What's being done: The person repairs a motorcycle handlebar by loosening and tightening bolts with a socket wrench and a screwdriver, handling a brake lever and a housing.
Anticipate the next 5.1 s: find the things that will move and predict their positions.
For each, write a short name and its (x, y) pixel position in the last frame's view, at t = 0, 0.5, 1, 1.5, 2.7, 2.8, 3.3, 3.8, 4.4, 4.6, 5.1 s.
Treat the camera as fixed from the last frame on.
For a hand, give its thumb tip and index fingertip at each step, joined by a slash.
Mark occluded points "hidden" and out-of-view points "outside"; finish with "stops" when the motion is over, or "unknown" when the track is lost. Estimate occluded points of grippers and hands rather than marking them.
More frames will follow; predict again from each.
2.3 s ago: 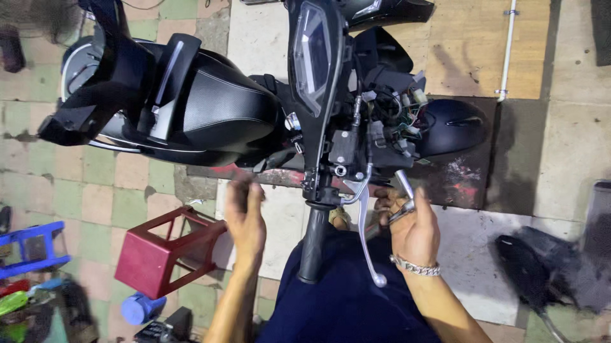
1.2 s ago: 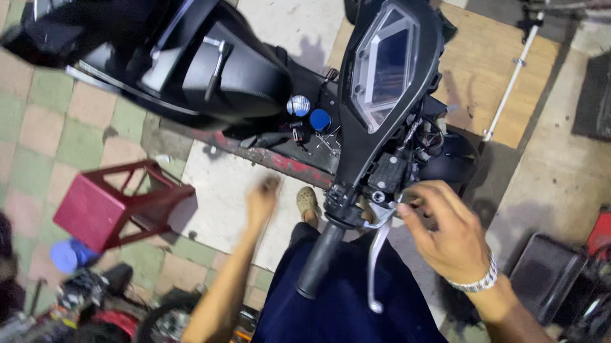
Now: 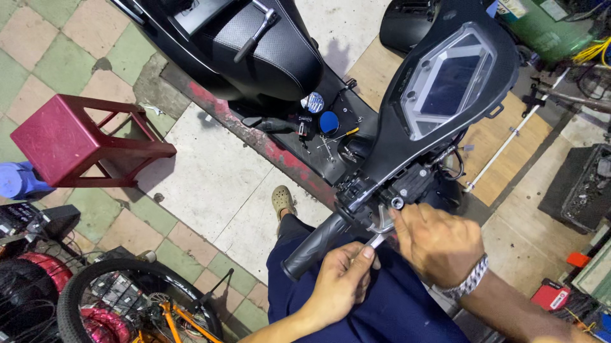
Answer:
silver brake lever: (370, 246) (376, 244) (381, 245) (379, 243) (379, 243) (377, 243) (368, 273) (369, 250) (369, 240) (367, 245) (363, 248)
small silver pivot bolt: hidden hidden hidden hidden (439, 207) (433, 208) (405, 217) hidden hidden hidden hidden
left hand: (368, 249)/(374, 269) (369, 248)/(374, 268) (375, 249)/(383, 270) (375, 247)/(380, 267) (370, 247)/(379, 268) (369, 249)/(377, 271) (356, 280)/(358, 302) (362, 250)/(367, 272) (361, 240)/(359, 261) (361, 244)/(359, 263) (357, 247)/(359, 264)
right hand: (392, 215)/(411, 224) (421, 235)/(411, 213) (400, 225)/(426, 217) (402, 214)/(413, 210) (451, 208)/(452, 194) (445, 211)/(445, 198) (412, 222)/(417, 209) (410, 230)/(404, 211) (422, 221)/(415, 206) (418, 215)/(422, 204) (412, 208)/(435, 210)

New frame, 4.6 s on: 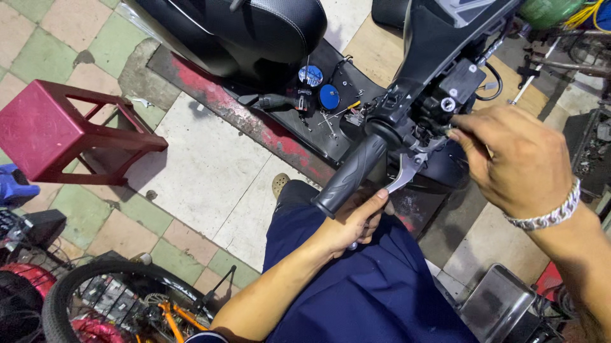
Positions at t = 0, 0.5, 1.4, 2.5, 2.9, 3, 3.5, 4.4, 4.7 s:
silver brake lever: (392, 187) (389, 190) (386, 193) (392, 184) (392, 179) (392, 178) (397, 184) (365, 197) (351, 206)
small silver pivot bolt: hidden hidden hidden hidden hidden hidden hidden (468, 169) (428, 195)
left hand: (384, 191)/(382, 214) (379, 195)/(381, 216) (378, 198)/(377, 219) (383, 187)/(379, 208) (385, 186)/(377, 204) (385, 186)/(377, 204) (389, 190)/(380, 207) (357, 202)/(352, 219) (354, 203)/(348, 225)
right hand: (454, 136)/(457, 120) (446, 129)/(473, 127) (453, 133)/(459, 121) (437, 147)/(448, 145) (433, 155)/(451, 151) (428, 152)/(451, 156) (433, 171)/(448, 154) (474, 169)/(473, 159) (440, 191)/(424, 187)

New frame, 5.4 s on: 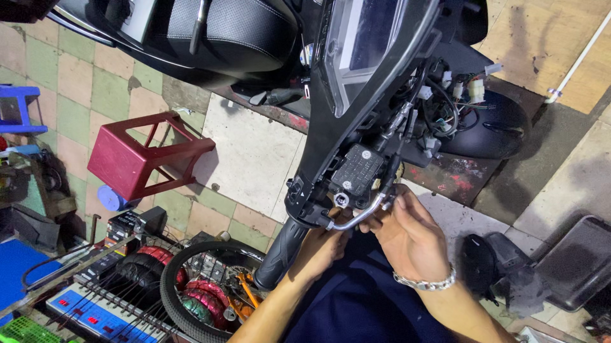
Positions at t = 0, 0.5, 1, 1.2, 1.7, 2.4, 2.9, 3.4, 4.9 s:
silver brake lever: (337, 217) (337, 207) (336, 214) (336, 214) (338, 211) (338, 208) (338, 208) (339, 204) hidden
left hand: (345, 215)/(354, 222) (340, 218)/(341, 233) (341, 219)/(344, 229) (340, 218)/(344, 228) (342, 218)/(352, 224) (342, 216)/(347, 218) (342, 216)/(348, 217) (339, 218)/(346, 215) (359, 171)/(357, 160)
right hand: (399, 201)/(383, 190) (369, 199)/(365, 183) (368, 180)/(351, 196) (371, 179)/(348, 192) (374, 183)/(352, 191) (366, 188)/(360, 173) (376, 178)/(352, 180) (364, 177)/(351, 196) (377, 141)/(371, 142)

